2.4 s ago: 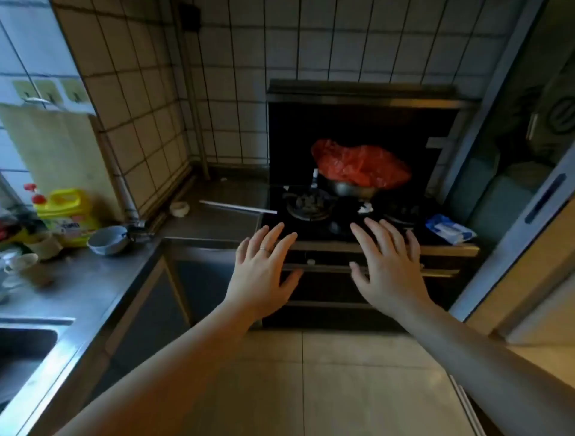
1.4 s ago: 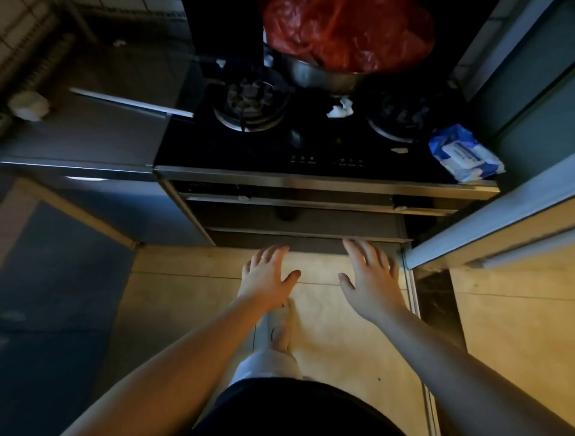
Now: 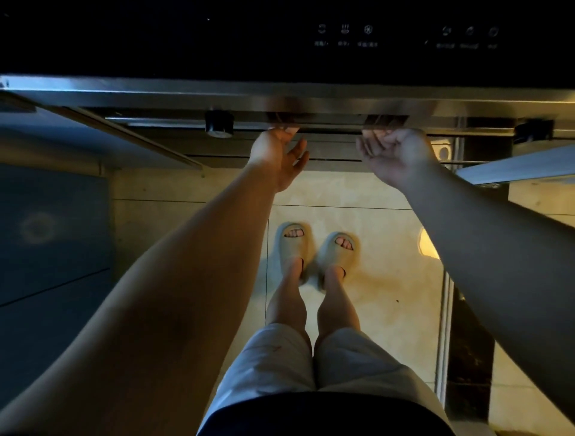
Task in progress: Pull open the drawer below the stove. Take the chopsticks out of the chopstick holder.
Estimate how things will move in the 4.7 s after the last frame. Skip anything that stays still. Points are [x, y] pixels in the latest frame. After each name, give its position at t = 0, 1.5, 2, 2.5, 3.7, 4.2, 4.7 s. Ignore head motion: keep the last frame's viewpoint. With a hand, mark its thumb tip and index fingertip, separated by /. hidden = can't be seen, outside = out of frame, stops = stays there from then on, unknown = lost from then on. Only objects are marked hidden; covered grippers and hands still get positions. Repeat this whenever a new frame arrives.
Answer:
stainless steel drawer: [328, 139] [346, 199] [323, 171] stops
left hand: [290, 138]/[292, 129] [288, 285]/[294, 276] [303, 325]/[283, 297] outside outside outside outside
right hand: [378, 142]/[376, 128] [381, 298]/[373, 274] [369, 299]/[357, 272] outside/[179, 403] outside outside outside

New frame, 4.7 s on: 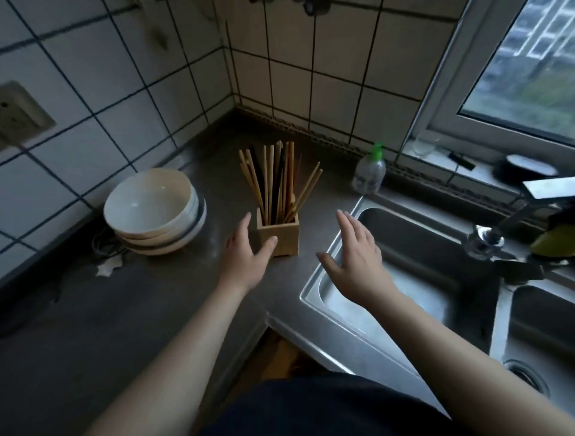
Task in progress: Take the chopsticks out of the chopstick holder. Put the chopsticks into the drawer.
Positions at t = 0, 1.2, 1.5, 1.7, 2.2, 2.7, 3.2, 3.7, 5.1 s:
small bunch of wooden and black chopsticks: [255, 184] [255, 179] [254, 178] [249, 176] [240, 158] [253, 134] [514, 432] hidden hidden
large bunch of mostly wooden chopsticks: [289, 187] [299, 183] [303, 185] [308, 186] [332, 161] [419, 159] outside hidden hidden
left hand: [274, 237]/[248, 212] [272, 179]/[273, 183] [265, 177]/[267, 192] [259, 171]/[266, 168] [250, 148]/[258, 141] [274, 114]/[291, 101] [511, 375]/[555, 377] unknown
right hand: [318, 251]/[338, 210] [288, 168]/[282, 175] [297, 173]/[286, 172] [305, 167]/[298, 161] [348, 127]/[337, 123] [449, 116]/[432, 100] outside unknown

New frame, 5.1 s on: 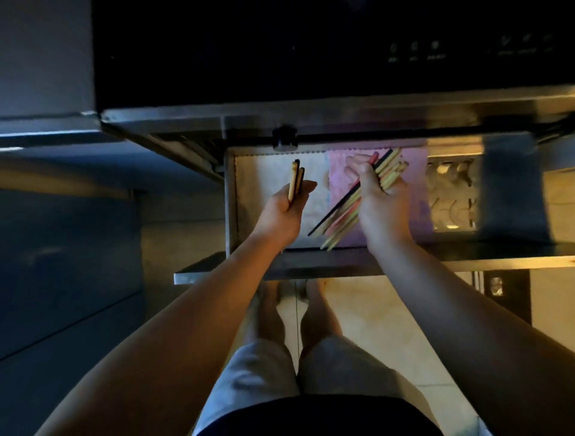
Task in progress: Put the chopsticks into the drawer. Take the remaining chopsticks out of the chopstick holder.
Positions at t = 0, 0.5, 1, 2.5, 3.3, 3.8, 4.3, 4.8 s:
small bunch of wooden and black chopsticks: [293, 196] [289, 201] [296, 195] [282, 222] stops
large bunch of mostly wooden chopsticks: [359, 198] [323, 200] [309, 201] stops
left hand: [305, 191]/[314, 185] [297, 193]/[299, 190] [297, 206]/[285, 203] outside outside outside outside outside
right hand: [364, 166]/[350, 168] [316, 175]/[313, 182] [326, 200]/[332, 195] outside outside outside outside outside

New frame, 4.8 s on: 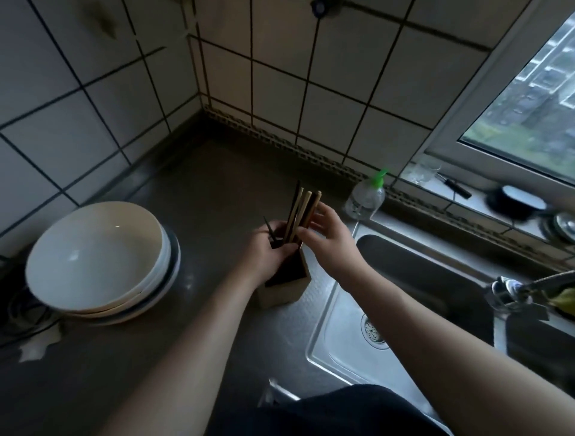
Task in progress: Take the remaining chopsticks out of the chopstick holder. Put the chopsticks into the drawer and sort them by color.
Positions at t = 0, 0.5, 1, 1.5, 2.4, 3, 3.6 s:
few wooden and dark chopsticks: [292, 218] [271, 224] [266, 218] [260, 210] [549, 399] hidden hidden
bunch of dark, wooden and red chopsticks: [307, 216] [313, 235] [323, 241] [357, 231] outside hidden hidden
left hand: [297, 244]/[300, 225] [284, 234]/[282, 237] [275, 222]/[289, 221] [268, 202]/[281, 196] outside unknown
right hand: [299, 229]/[312, 201] [302, 225]/[300, 221] [312, 229]/[296, 238] [367, 203]/[346, 202] outside unknown

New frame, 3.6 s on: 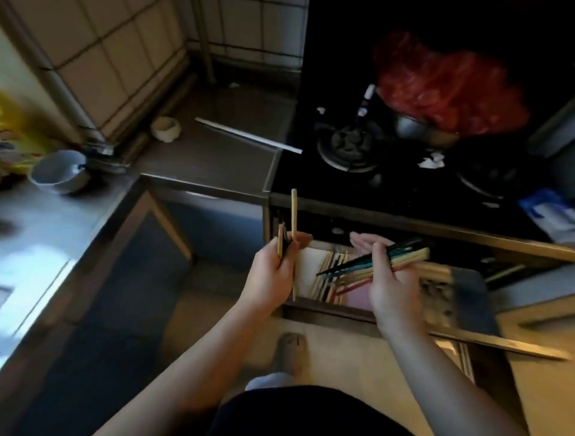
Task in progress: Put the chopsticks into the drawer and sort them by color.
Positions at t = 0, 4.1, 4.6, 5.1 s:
few wooden and dark chopsticks: [289, 245] [330, 269] [327, 270] [323, 268]
bunch of dark, wooden and red chopsticks: [376, 265] [362, 282] stops
left hand: [296, 242]/[310, 237] [332, 283]/[325, 279] [327, 279]/[323, 280] [321, 279]/[320, 280]
right hand: [377, 244]/[358, 238] [357, 284]/[360, 283] [342, 281]/[341, 277] [339, 280]/[339, 282]

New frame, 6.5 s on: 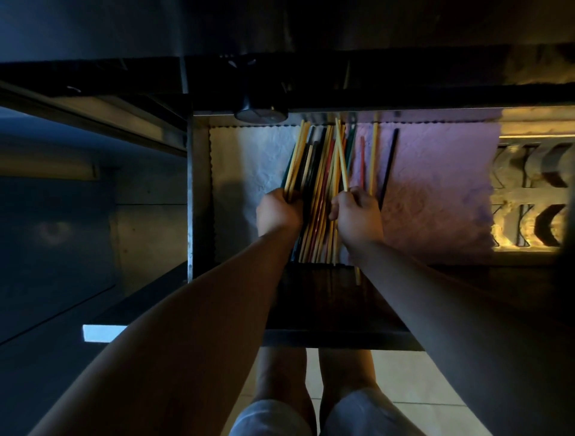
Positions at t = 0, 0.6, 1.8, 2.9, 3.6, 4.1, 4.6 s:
few wooden and dark chopsticks: [293, 178] [298, 179] [298, 182] [317, 175] [315, 178] [278, 184] [283, 183]
bunch of dark, wooden and red chopsticks: [347, 193] [348, 194] [354, 191] [384, 185] [371, 191] [344, 192] [345, 192]
left hand: [298, 195]/[294, 194] [304, 193]/[298, 197] [303, 196]/[302, 203] [311, 195]/[307, 193] [318, 191]/[314, 200] [278, 198]/[279, 205] [289, 199]/[286, 207]
right hand: [340, 195]/[332, 202] [342, 198]/[335, 207] [342, 195]/[349, 199] [370, 177]/[359, 198] [356, 181]/[355, 194] [332, 190]/[338, 194] [329, 193]/[339, 196]

